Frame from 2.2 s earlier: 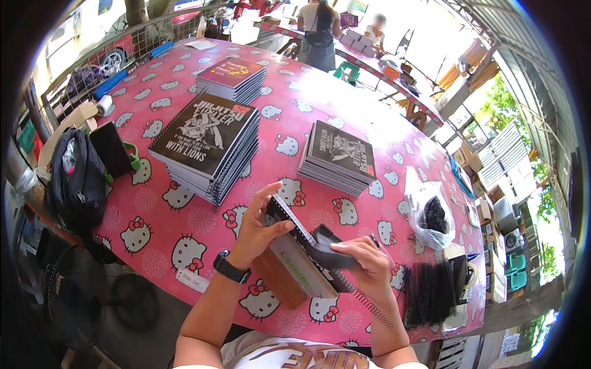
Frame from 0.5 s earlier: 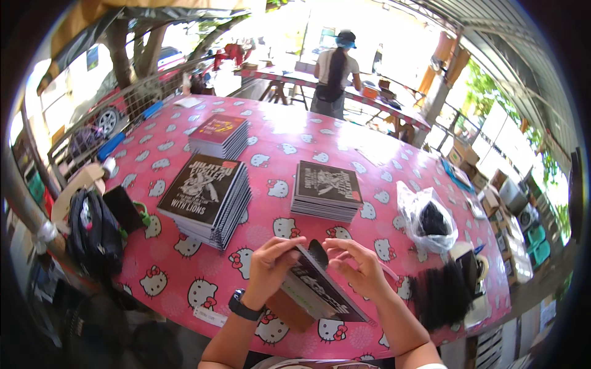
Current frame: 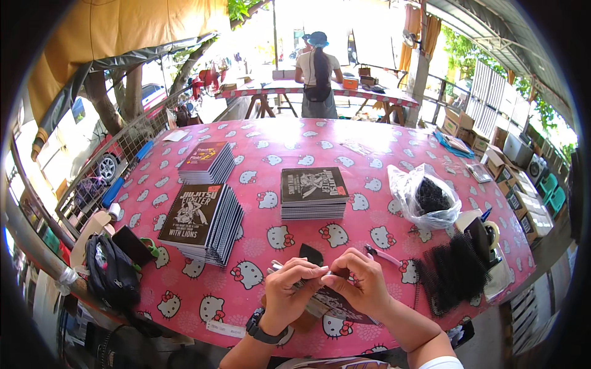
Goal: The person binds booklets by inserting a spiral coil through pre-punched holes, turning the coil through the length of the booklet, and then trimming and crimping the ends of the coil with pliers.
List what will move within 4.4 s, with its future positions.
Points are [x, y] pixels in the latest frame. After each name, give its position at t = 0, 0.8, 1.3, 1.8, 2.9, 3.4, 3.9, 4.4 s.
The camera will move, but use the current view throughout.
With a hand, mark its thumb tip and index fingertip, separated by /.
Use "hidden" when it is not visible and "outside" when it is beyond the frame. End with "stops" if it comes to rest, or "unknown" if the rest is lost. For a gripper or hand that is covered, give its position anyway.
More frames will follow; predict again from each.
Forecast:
black Jiujitsu booklet: [340, 300] [179, 220] [184, 213] [186, 213] [192, 212] stops
black Jiujitsu booklet: [313, 184] [313, 184] [313, 184] [313, 184] [282, 272] [291, 263] [298, 282] [266, 284]
black spiral coil: [346, 288] [187, 202] [206, 220] [209, 220] [215, 215] stops
left hand: [322, 279]/[322, 271] [142, 161]/[151, 160] [224, 184]/[223, 183] [232, 200]/[225, 184] [234, 258]/[256, 257] [254, 264]/[249, 240] [251, 262]/[247, 246] [231, 268]/[230, 255]
right hand: [323, 280]/[331, 270] [382, 259]/[380, 250] [366, 271]/[367, 268] [366, 271]/[366, 269] [319, 285]/[301, 276] [330, 303]/[314, 290] [341, 307]/[340, 300] [402, 281]/[409, 277]

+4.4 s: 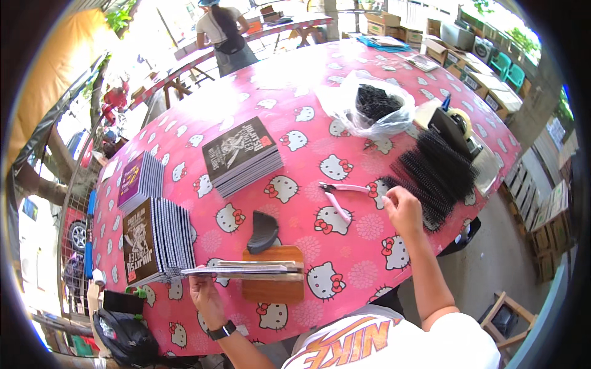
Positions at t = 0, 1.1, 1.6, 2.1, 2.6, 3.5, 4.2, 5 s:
black Jiujitsu booklet: [242, 270] [240, 262] [238, 262] [239, 263] [236, 263] [231, 264] [260, 265] [261, 258]
black rubber wedge tool: [262, 232] [262, 232] [262, 232] [262, 232] [285, 227] [296, 232] [304, 250] [280, 258]
black spiral coil: [392, 196] [326, 252] [322, 261] [321, 269] [334, 272] [339, 272] [340, 268] [322, 275]
left hand: [201, 274]/[195, 261] [297, 260]/[283, 240] [301, 260]/[277, 235] [294, 268]/[293, 261] [298, 267]/[292, 257] [276, 263]/[280, 257] [282, 267]/[268, 259] [234, 260]/[220, 254]
right hand: [379, 207]/[385, 200] [314, 262]/[301, 255] [302, 270]/[295, 260] [284, 238]/[269, 215] [295, 247]/[279, 224] [296, 250]/[295, 224] [331, 256]/[300, 247] [298, 272]/[287, 251]

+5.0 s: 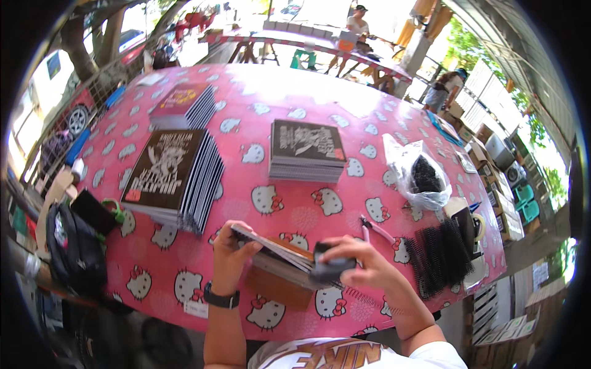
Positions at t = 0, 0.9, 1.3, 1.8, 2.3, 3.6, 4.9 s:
black Jiujitsu booklet: [280, 254] [298, 255] [304, 254] [305, 252] [304, 256] [223, 197] [156, 163]
black Jiujitsu booklet: [307, 141] [307, 141] [307, 141] [307, 141] [307, 141] [307, 141] [325, 143]
black rubber wedge tool: [329, 265] [311, 238] [308, 245] [291, 234] [283, 223] [302, 222] [302, 222]
black spiral coil: [356, 294] [345, 271] [336, 271] [326, 263] [314, 256] [221, 158] [185, 168]
left hand: [263, 244]/[248, 230] [258, 236]/[254, 227] [253, 231]/[250, 215] [254, 230]/[249, 211] [257, 236]/[252, 216] [149, 180]/[157, 179] [202, 222]/[157, 203]
right hand: [341, 284]/[324, 260] [321, 255]/[313, 235] [339, 252]/[305, 242] [306, 247]/[286, 232] [290, 233]/[279, 220] [394, 221]/[412, 184] [358, 158]/[360, 162]

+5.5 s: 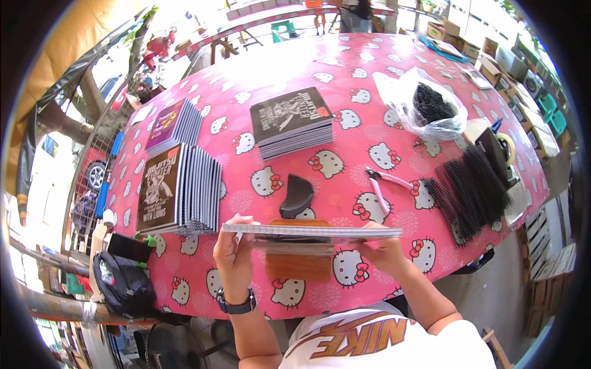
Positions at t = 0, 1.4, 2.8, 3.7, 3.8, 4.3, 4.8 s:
black Jiujitsu booklet: [309, 233] [269, 236] [257, 238] [262, 236] [261, 234] [279, 239] [277, 233]
black rubber wedge tool: [296, 196] [296, 196] [303, 204] [353, 236] [333, 232] [327, 222] [317, 214]
black spiral coil: hidden [371, 232] [359, 255] [381, 264] [370, 256] [357, 250] [341, 248]
left hand: [250, 234]/[247, 222] [340, 236]/[328, 221] [326, 250]/[322, 241] [322, 248]/[311, 230] [316, 248]/[308, 233] [291, 242]/[225, 211] [266, 228]/[221, 196]
right hand: [354, 246]/[355, 233] [355, 241]/[349, 231] [307, 226]/[297, 197] [361, 244]/[336, 232] [344, 248]/[325, 235] [323, 234]/[325, 212] [317, 232]/[317, 204]

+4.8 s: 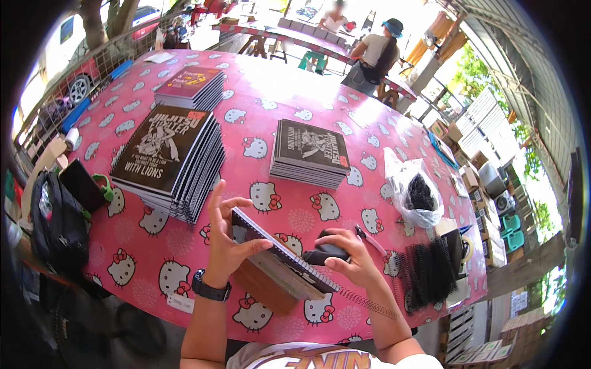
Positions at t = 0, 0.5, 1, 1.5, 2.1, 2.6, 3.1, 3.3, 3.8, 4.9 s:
black Jiujitsu booklet: [282, 254] [284, 258] [288, 259] [285, 260] [293, 267] [360, 293] [393, 300] [392, 301] [351, 308] [164, 146]
black rubber wedge tool: [326, 251] [323, 240] [311, 232] [302, 228] [280, 223] [287, 228] stops
black spiral coil: [334, 288] [321, 275] [322, 276] [308, 271] [307, 268] [370, 291] [406, 292] [404, 294] hidden [196, 158]
left hand: [274, 245]/[235, 190] [278, 246]/[257, 201] [266, 239]/[258, 206] [257, 225]/[257, 202] [258, 229]/[261, 208] [316, 242]/[318, 226] [362, 257]/[377, 250] [357, 256]/[372, 251] [343, 247]/[336, 235] [104, 167]/[122, 153]
right hand: [324, 267]/[320, 241] [325, 252]/[318, 234] [306, 241]/[309, 222] [304, 236]/[300, 221] [284, 230]/[278, 216] [322, 252]/[330, 233] [363, 259]/[382, 249] [361, 262]/[376, 251] [351, 241]/[353, 230] [217, 109]/[209, 112]

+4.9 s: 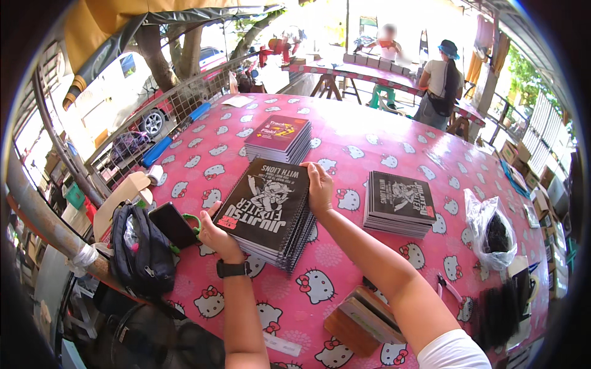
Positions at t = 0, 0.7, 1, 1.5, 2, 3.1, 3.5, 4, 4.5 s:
black Jiujitsu booklet: [403, 196] [403, 196] [403, 196] [403, 196] [398, 200] [364, 313] [364, 309] [364, 306] [379, 317]
left hand: [199, 214]/[216, 203] [193, 223]/[210, 207] [192, 224]/[208, 207] [213, 217]/[221, 205] [352, 330]/[336, 293] [340, 303]/[338, 285] [324, 292]/[326, 287] [335, 285]/[330, 262] [357, 282]/[362, 267]
right hand: [310, 165]/[302, 166] [317, 160]/[302, 165] [307, 165]/[298, 165] [313, 171]/[313, 163] [424, 212]/[425, 217] [399, 338]/[407, 328] [389, 338]/[395, 330] [406, 335]/[420, 313] [461, 318]/[466, 316]

